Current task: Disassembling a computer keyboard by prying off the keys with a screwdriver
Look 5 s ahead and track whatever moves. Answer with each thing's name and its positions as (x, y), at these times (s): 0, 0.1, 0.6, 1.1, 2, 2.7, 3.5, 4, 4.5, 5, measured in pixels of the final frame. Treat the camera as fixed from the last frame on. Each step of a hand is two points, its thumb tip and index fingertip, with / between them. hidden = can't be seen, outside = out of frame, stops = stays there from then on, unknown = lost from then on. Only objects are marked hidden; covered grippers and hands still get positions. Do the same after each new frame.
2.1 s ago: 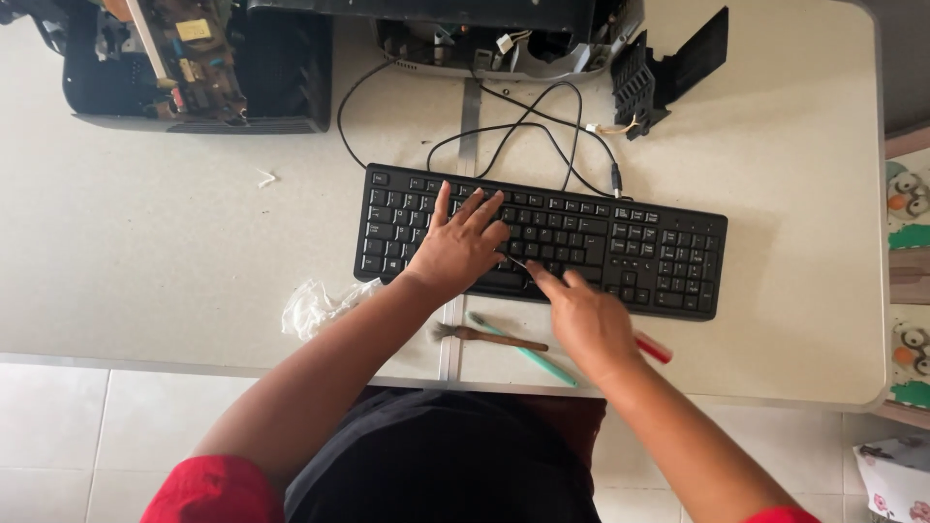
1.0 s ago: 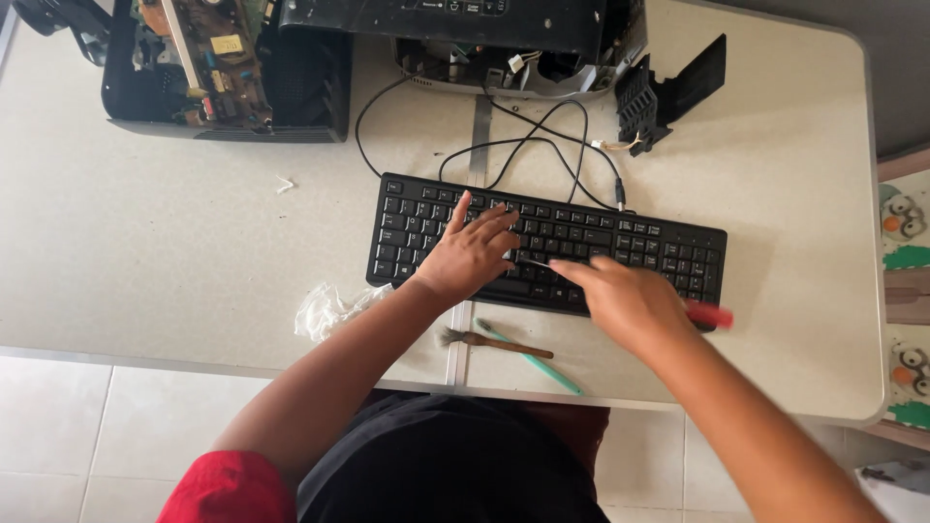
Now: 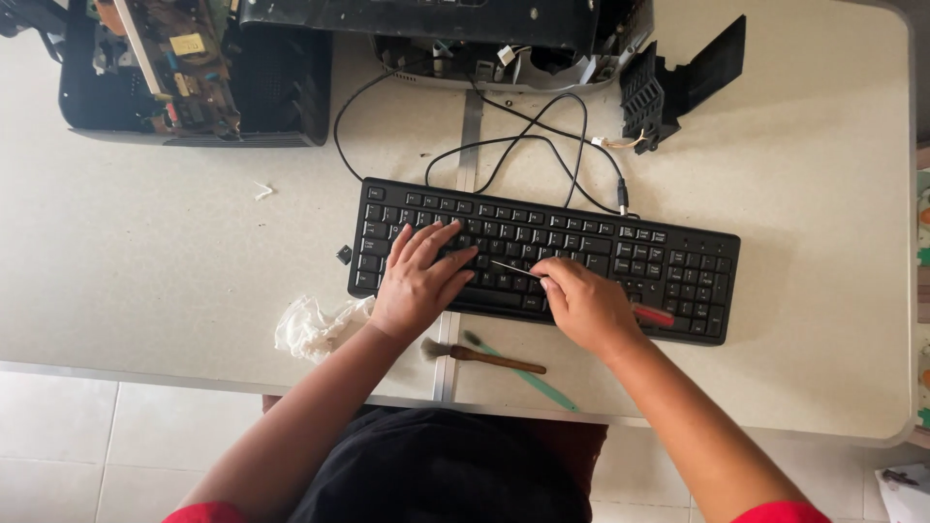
red-handled screwdriver: (584, 291) (583, 295) (585, 278) (596, 267) (595, 248) (545, 171) (588, 305) (573, 364) (568, 357) (529, 320)
left hand: (473, 270)/(476, 249) (474, 272)/(477, 251) (489, 276)/(487, 257) (488, 277)/(481, 248) (486, 275)/(482, 248) (488, 274)/(481, 243) (485, 280)/(484, 247) (482, 290)/(483, 265) (471, 293)/(467, 254) (464, 294)/(446, 243)
right hand: (544, 285)/(536, 270) (540, 287)/(535, 274) (539, 275)/(548, 277) (538, 268)/(539, 264) (532, 257)/(547, 254) (490, 225)/(505, 213) (524, 291)/(531, 288) (536, 329)/(537, 328) (528, 328)/(525, 315) (471, 297)/(480, 262)

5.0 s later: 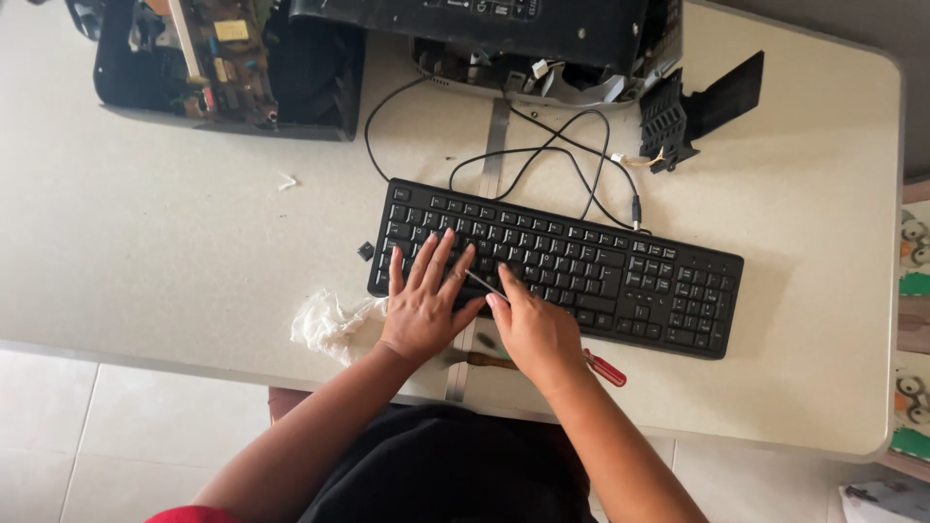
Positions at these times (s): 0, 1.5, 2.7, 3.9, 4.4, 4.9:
red-handled screwdriver: (546, 327) (591, 330) (590, 306) (602, 276) (593, 214) (552, 186)
left hand: (484, 298)/(472, 247) (484, 297)/(490, 260) (499, 279)/(501, 253) stops
right hand: (492, 302)/(500, 267) (542, 303)/(540, 298) (535, 287)/(537, 287) (536, 271)/(551, 271) (524, 237)/(547, 234) (509, 204)/(476, 184)

